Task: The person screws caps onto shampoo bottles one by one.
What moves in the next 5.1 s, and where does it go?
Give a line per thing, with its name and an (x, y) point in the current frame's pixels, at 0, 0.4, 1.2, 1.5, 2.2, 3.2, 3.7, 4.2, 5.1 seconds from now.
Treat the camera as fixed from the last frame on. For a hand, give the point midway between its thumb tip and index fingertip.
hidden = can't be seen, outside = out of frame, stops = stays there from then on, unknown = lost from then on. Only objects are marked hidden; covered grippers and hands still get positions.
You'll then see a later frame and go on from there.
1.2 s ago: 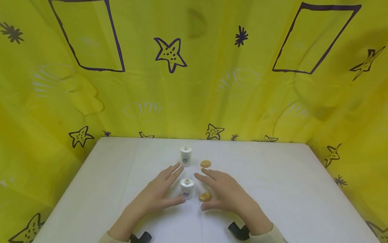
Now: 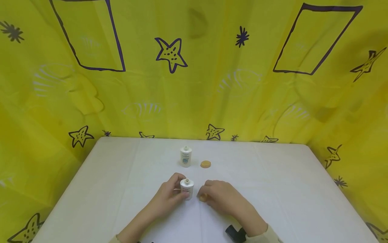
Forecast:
golden bottle cap: (204, 198) (205, 185) (195, 175) (196, 177) (194, 178) (196, 183) (194, 179) stops
right hand: (205, 199) (206, 186) (199, 178) (200, 179) (198, 182) (201, 188) (198, 184) stops

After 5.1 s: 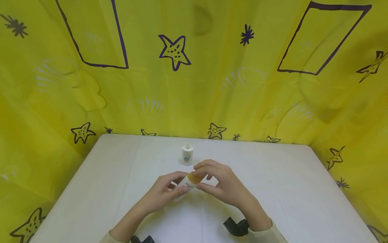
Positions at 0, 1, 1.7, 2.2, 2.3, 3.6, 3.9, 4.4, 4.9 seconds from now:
golden bottle cap: (195, 178) (196, 180) (196, 179) (196, 180) (196, 182) (196, 178) (195, 178) (194, 177) (187, 174)

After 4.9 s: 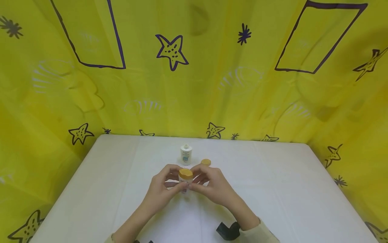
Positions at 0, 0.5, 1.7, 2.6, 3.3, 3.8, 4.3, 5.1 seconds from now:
small white shampoo bottle: (186, 155) (186, 155) (186, 155) (186, 155) (183, 152) (178, 151) (178, 152) (185, 163)
golden bottle cap: (206, 162) (206, 162) (206, 162) (206, 162) (205, 156) (202, 151) stops
left hand: (188, 178) (187, 182) (182, 155) (189, 155) (186, 151) (181, 152) (182, 154) (189, 164)
right hand: (190, 181) (192, 183) (208, 161) (206, 163) (205, 155) (204, 152) (207, 151) (209, 152)

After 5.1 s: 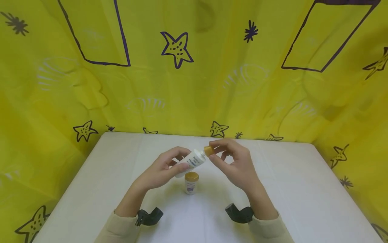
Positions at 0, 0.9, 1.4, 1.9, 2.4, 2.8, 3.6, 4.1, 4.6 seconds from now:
right hand: (214, 151) (209, 156) stops

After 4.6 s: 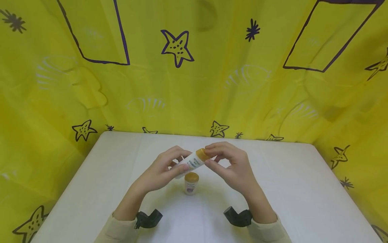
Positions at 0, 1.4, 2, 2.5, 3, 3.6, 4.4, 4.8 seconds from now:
small white shampoo bottle: (190, 163) (192, 166) (192, 166) (193, 166) (189, 174) (190, 176) (191, 164) (192, 163)
golden bottle cap: (203, 155) (206, 158) (205, 158) (206, 159) (205, 165) (206, 167) (205, 155) (204, 156)
left hand: (194, 163) (196, 166) (196, 166) (197, 166) (195, 171) (197, 175) (197, 166) (196, 164)
right hand: (209, 159) (208, 159) (208, 158) (208, 158) (208, 169) (209, 170) (208, 157) (206, 157)

